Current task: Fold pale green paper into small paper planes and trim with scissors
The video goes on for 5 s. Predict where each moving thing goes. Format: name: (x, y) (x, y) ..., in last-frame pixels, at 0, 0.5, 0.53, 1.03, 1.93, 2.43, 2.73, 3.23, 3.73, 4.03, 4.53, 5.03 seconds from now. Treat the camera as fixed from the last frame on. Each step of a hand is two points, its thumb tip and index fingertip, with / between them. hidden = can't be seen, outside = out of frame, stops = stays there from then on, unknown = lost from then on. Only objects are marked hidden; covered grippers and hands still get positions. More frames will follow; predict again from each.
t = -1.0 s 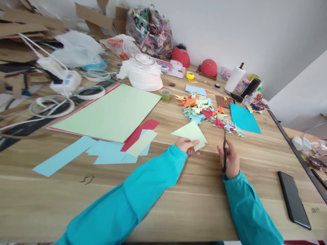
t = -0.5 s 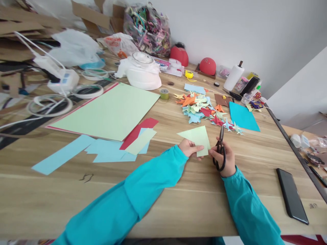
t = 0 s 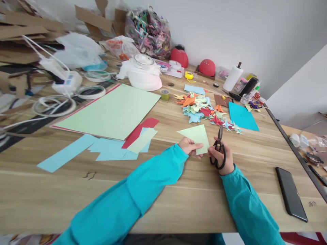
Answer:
black-handled scissors: (219, 146) (220, 146) (220, 146) (220, 146) (225, 146) (221, 147) (215, 148) (220, 147) (214, 156) (209, 156) (208, 155) (208, 154)
pale green folded paper triangle: (196, 134) (195, 134) (195, 134) (198, 134) (205, 137) (189, 132) (194, 138) (192, 135) (183, 129) stops
pale green paper strip: (202, 149) (202, 148) (202, 148) (203, 149) (151, 136) stops
left hand: (206, 146)/(205, 147) (206, 145)/(205, 146) (206, 145)/(205, 146) (206, 145)/(205, 145) (181, 146)/(177, 143) (201, 137)/(197, 137) (205, 141)/(202, 139) (205, 141)/(201, 142) (199, 135)/(195, 135) (199, 136)/(196, 135) (201, 140)/(199, 138) (200, 139)/(200, 138)
right hand: (210, 148)/(215, 137) (213, 146)/(216, 137) (213, 146)/(216, 137) (212, 147)/(217, 137) (216, 148)/(222, 135) (212, 148)/(217, 137) (207, 151)/(213, 139) (211, 148)/(216, 138) (205, 159)/(208, 144) (203, 159)/(206, 145) (205, 156)/(207, 143) (205, 156)/(207, 144)

